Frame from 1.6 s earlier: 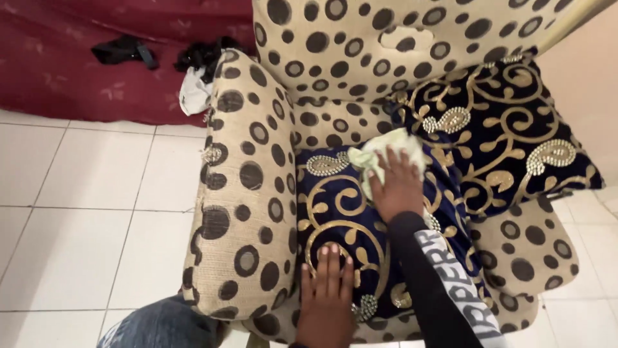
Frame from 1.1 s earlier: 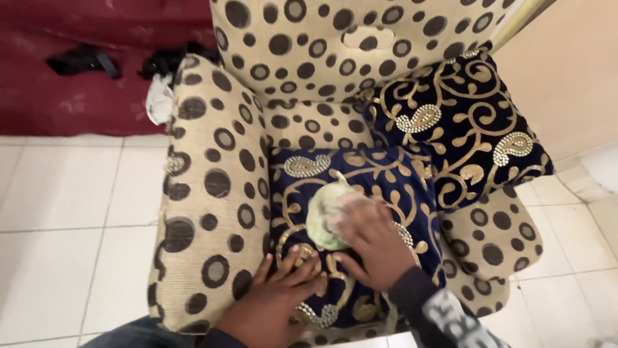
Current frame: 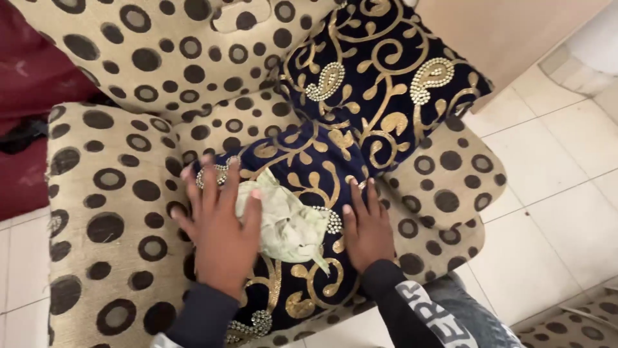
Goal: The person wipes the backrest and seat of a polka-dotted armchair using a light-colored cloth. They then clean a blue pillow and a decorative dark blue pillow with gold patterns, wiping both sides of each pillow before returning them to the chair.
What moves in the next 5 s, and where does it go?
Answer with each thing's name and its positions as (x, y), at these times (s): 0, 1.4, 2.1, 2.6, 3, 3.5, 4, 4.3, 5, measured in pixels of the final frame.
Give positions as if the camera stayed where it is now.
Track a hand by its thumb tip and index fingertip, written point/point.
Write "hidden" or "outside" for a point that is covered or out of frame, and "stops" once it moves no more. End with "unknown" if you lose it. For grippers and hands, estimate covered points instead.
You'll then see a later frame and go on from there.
light green cloth: (282, 222) (224, 252) (208, 175) (207, 252) (226, 233) (212, 202) (287, 259) (234, 172) (309, 233)
left hand: (258, 195)/(233, 162) (245, 243)/(243, 217) (252, 182)/(220, 154) (259, 265)/(212, 235) (248, 279)/(248, 228) (229, 194)/(192, 183) (277, 296)/(297, 262) (251, 172)/(229, 153) (325, 246)/(330, 208)
right hand: (345, 209)/(351, 180) (333, 213)/(334, 180) (331, 214)/(331, 181) (327, 218)/(330, 186) (329, 220)/(332, 187) (328, 220)/(332, 188) (329, 223)/(330, 189) (326, 221)/(335, 187) (347, 211)/(349, 181)

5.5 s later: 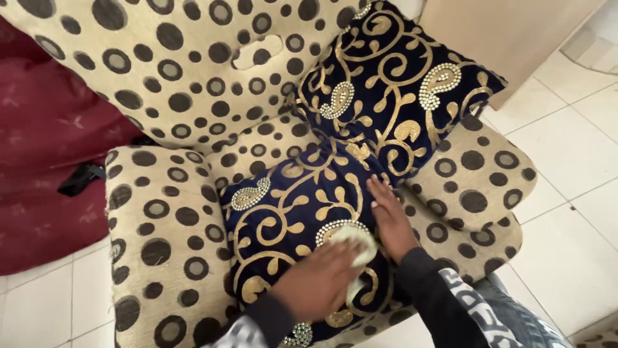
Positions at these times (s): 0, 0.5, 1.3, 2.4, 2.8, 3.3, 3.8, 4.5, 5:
light green cloth: (351, 253) (317, 141) (303, 173) (257, 252) (345, 184) (327, 180) (380, 343) (267, 292) (268, 189)
left hand: (346, 284)/(359, 266) (332, 151)/(322, 133) (333, 191)/(308, 169) (282, 273)/(271, 225) (353, 218)/(344, 174) (338, 184)/(319, 153) outside/(393, 341) (308, 312)/(288, 275) (282, 191)/(265, 172)
right hand: (375, 203)/(369, 181) (367, 205)/(369, 177) (374, 207)/(380, 180) (369, 202)/(375, 175) (396, 185)/(384, 170) (414, 180)/(387, 169) (415, 181)/(386, 174) (365, 206)/(378, 175) (349, 220)/(349, 187)

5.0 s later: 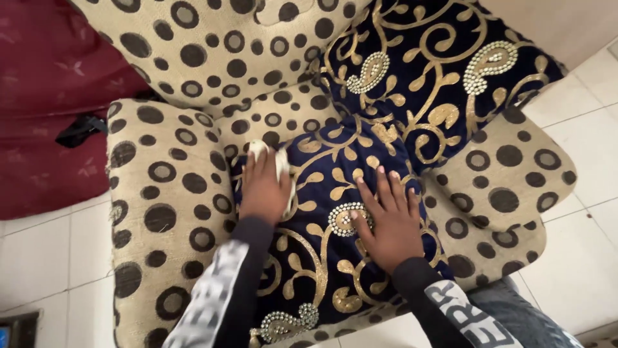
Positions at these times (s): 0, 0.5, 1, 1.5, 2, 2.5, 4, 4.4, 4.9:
light green cloth: (270, 169) (265, 213) (271, 265) (282, 227) (280, 299) (197, 297) (298, 213) (250, 225) (262, 292)
blue pillow with gold embroidery: (333, 222) (333, 222) (333, 222) (333, 222) (329, 228) (274, 221) (332, 230) stops
left hand: (285, 173)/(269, 150) (295, 213)/(264, 186) (296, 301)/(282, 256) (298, 263)/(298, 222) (263, 288)/(274, 251) (169, 294)/(171, 248) (317, 229)/(299, 206) (263, 201)/(236, 178) (311, 298)/(279, 254)
right hand: (355, 213)/(360, 178) (351, 217)/(352, 176) (347, 219)/(346, 180) (346, 224)/(346, 184) (401, 200)/(416, 188) outside/(323, 276) (355, 212)/(350, 174) (367, 198)/(382, 165) (367, 199)/(381, 166)

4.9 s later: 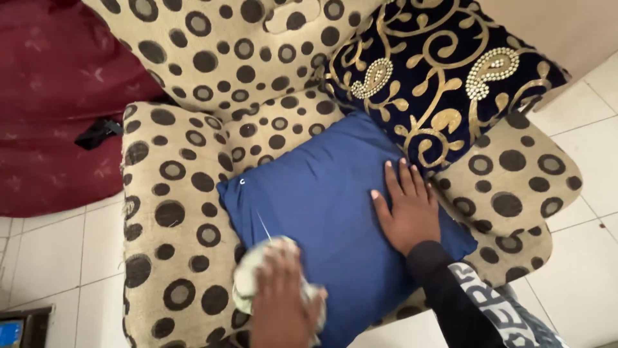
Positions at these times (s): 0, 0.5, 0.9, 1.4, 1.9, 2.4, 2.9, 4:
light green cloth: (275, 280) (270, 255) (326, 260) (315, 248) (279, 215) (335, 202) (384, 259) (325, 199)
left hand: (321, 288)/(291, 245) (286, 228)/(253, 206) (353, 229)/(342, 193) (340, 294)/(340, 241) (283, 188)/(268, 173) (343, 175)/(328, 155) (384, 310)/(399, 283) (354, 176)/(319, 149)
right hand: (376, 195)/(390, 164) (373, 196)/(387, 164) (376, 194)/(390, 164) (379, 197)/(393, 166) (377, 197)/(391, 166) (388, 197)/(395, 164) (424, 183)/(411, 166) (413, 196)/(404, 169)

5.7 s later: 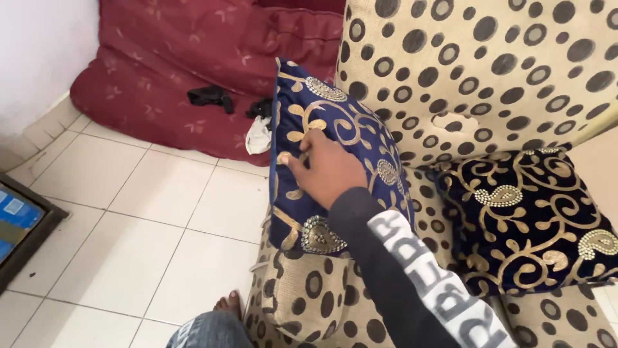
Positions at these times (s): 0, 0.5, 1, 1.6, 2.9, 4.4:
light green cloth: hidden hidden outside (371, 339) (426, 303) (375, 337)
blue pillow with gold embroidery: (336, 162) (367, 179) (341, 202) stops
dark navy pillow with gold embroidery: (526, 220) (526, 220) (554, 228) (519, 308) (454, 338) (454, 338)
right hand: (284, 158)/(309, 149) (414, 177)/(406, 172) (553, 271)/(564, 287) outside outside outside

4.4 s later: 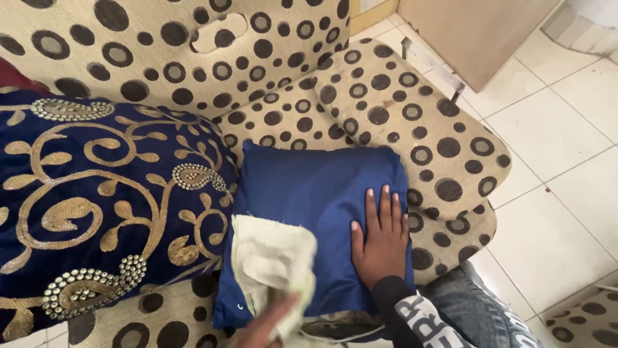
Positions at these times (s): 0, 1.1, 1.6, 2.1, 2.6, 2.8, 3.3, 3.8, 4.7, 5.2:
light green cloth: (273, 266) (311, 283) (322, 243) (420, 163) (333, 209) (319, 179) (338, 284) (334, 196) (282, 228) (372, 161)
left hand: (274, 322)/(273, 291) (323, 301)/(326, 254) (278, 291)/(257, 245) (291, 283)/(268, 235) (285, 277)/(268, 231) (285, 271)/(262, 229) (281, 280)/(258, 233) (276, 290)/(229, 232) (276, 274)/(242, 230) (285, 284)/(241, 226)
right hand: (355, 223)/(371, 191) (389, 239)/(397, 205) (293, 296)/(301, 246) (413, 163)/(414, 150) (327, 231)/(329, 198) (308, 171)/(306, 144) (357, 230)/(347, 199) (312, 171)/(313, 144) (313, 286)/(276, 255) (362, 152)/(364, 125)

